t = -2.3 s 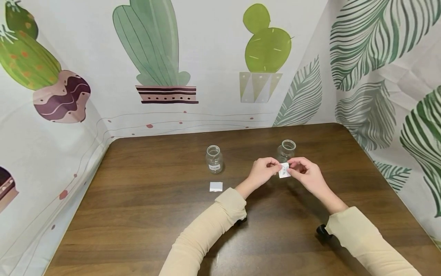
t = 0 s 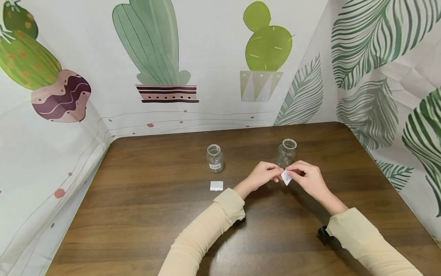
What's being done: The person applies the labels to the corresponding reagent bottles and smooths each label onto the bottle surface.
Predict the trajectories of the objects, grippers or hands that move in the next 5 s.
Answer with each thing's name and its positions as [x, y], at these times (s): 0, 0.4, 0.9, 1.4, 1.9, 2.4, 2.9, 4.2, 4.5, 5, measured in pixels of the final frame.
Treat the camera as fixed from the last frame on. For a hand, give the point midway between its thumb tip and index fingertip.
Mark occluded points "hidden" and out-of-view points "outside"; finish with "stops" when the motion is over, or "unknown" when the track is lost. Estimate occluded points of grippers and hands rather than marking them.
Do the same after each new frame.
white printed label: [287, 177] [286, 178] [287, 177] [285, 174] [299, 173] [300, 173] [294, 178] [289, 171] [287, 167] [287, 163]
left hand: [285, 173] [285, 173] [284, 177] [281, 175] [279, 178] [281, 179] [294, 172] [286, 168] [284, 164] [284, 162]
right hand: [289, 172] [287, 173] [288, 173] [293, 172] [305, 170] [306, 170] [297, 174] [296, 172] [294, 168] [294, 165]

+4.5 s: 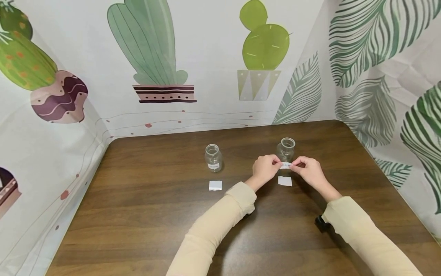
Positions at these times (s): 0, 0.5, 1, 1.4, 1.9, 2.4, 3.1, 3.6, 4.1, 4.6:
left hand: [283, 163] [283, 161] [281, 160] [280, 159] [278, 156] [283, 153] stops
right hand: [293, 167] [293, 164] [292, 164] [292, 164] [294, 165] [294, 166] [295, 168] [297, 162] [292, 156] [293, 155]

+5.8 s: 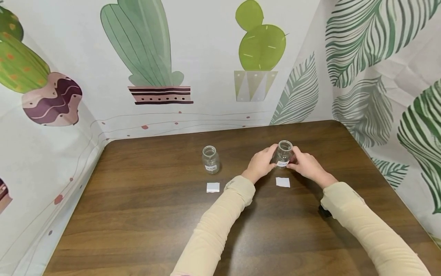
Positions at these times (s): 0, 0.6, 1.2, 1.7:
left hand: [279, 155] [280, 156] [280, 152] [267, 129]
right hand: [290, 160] [289, 160] [291, 157] [305, 140]

